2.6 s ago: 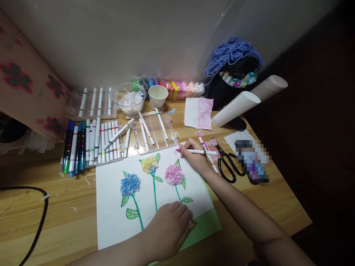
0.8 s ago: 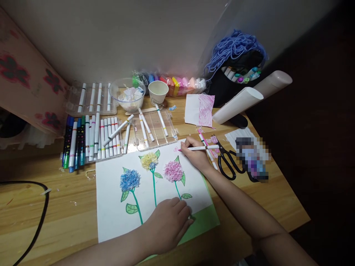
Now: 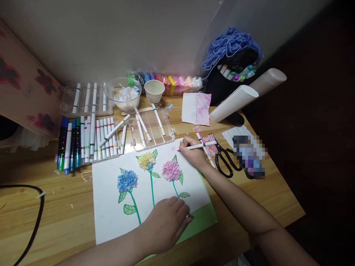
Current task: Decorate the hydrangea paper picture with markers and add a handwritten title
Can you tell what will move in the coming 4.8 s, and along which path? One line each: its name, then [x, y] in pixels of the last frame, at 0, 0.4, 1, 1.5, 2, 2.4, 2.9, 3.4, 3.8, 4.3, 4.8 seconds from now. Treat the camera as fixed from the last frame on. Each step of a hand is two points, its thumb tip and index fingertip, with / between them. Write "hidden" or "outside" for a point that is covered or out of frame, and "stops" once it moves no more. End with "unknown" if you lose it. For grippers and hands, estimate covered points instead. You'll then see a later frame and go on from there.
left hand: [190, 219]/[186, 221] [190, 219]/[186, 221] [190, 219]/[185, 220] [189, 219]/[185, 221] [189, 220]/[184, 221] [189, 219]/[184, 221] [189, 220]/[184, 221] [190, 220]/[184, 221] [189, 220]/[185, 221] [190, 220]/[185, 222] [174, 200]/[176, 204]
right hand: [181, 145]/[188, 150] [180, 145]/[188, 151] [182, 145]/[189, 150] [181, 147]/[189, 151] [175, 143]/[180, 144] [178, 141]/[185, 150] [178, 142]/[185, 150] [180, 141]/[187, 149] [180, 141]/[187, 149] [180, 139]/[186, 148] [184, 138]/[183, 143]

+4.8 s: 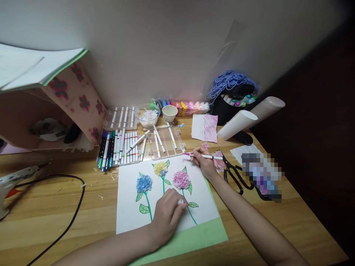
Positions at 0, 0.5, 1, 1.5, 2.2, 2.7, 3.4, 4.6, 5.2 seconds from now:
white marker with bright pink tip: [203, 156] [204, 175] [203, 181] [194, 202] [166, 134] [168, 141] stops
white marker with pale peach tip: [159, 138] [159, 138] [159, 138] [159, 138] [159, 138] [195, 158] [220, 188] [201, 167] [201, 166]
small white marker cap: [181, 202] [182, 196] [181, 196] [160, 206] hidden hidden hidden hidden hidden
left hand: [183, 201]/[186, 207] [186, 198]/[185, 199] [185, 201]/[179, 202] [163, 211]/[157, 220] [138, 155]/[140, 150] [167, 173]/[164, 176] [187, 257]/[160, 259] [184, 211]/[175, 212] [185, 210]/[176, 212]
right hand: [194, 151]/[193, 155] [195, 170]/[194, 182] [186, 180]/[187, 192] [169, 199]/[168, 209] [157, 138]/[159, 140] [190, 171]/[181, 168] [218, 191]/[217, 199] [190, 165]/[192, 166] [190, 166]/[191, 167]

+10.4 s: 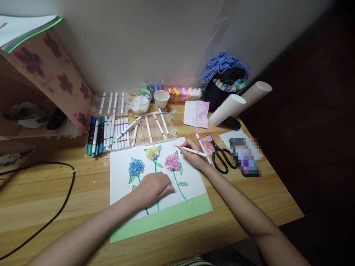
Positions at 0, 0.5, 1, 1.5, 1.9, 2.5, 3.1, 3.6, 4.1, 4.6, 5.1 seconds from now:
white marker with pale peach tip: [192, 151] [192, 151] [192, 150] [192, 150] [193, 149] [196, 147] [194, 152] [196, 151] [197, 157] [162, 197] [142, 192]
small white marker cap: hidden hidden hidden hidden hidden hidden hidden hidden [121, 197] [137, 189] [128, 189]
left hand: [174, 188]/[167, 191] [175, 188]/[167, 191] [175, 188]/[167, 191] [174, 188]/[167, 191] [173, 188]/[165, 191] [158, 203]/[155, 205] [103, 191]/[111, 193] [109, 191]/[114, 196] [123, 200]/[126, 196] [138, 192]/[139, 191] [125, 193]/[131, 194]
right hand: [182, 150]/[183, 150] [182, 149]/[182, 149] [182, 149]/[183, 150] [182, 149]/[183, 150] [183, 146]/[184, 148] [190, 141]/[183, 143] [185, 145]/[181, 148] [186, 145]/[183, 148] [187, 154]/[181, 148] [155, 194]/[153, 190] [132, 194]/[131, 196]

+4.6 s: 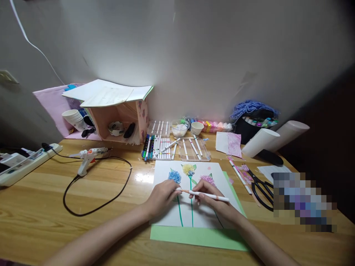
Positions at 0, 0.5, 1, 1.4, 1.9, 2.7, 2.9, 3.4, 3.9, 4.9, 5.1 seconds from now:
white marker with bright pink tip: [195, 149] [195, 149] [195, 149] [193, 148] [196, 190] [220, 209] [203, 194] stops
white marker with pale peach tip: [206, 195] [191, 183] [181, 161] [169, 161] [171, 164] stops
left hand: [181, 192]/[179, 194] [174, 185]/[173, 194] [166, 170]/[166, 179] [161, 167]/[160, 166] [175, 184]/[178, 183] [161, 180]/[158, 189] [165, 170]/[163, 178] [167, 175]/[164, 180] stops
right hand: [198, 193]/[195, 193] [183, 183]/[180, 188] [181, 165]/[179, 162] [194, 147]/[195, 148] [197, 196]/[192, 194] [201, 197]/[201, 194] [187, 190]/[188, 189] [186, 190]/[187, 191] stops

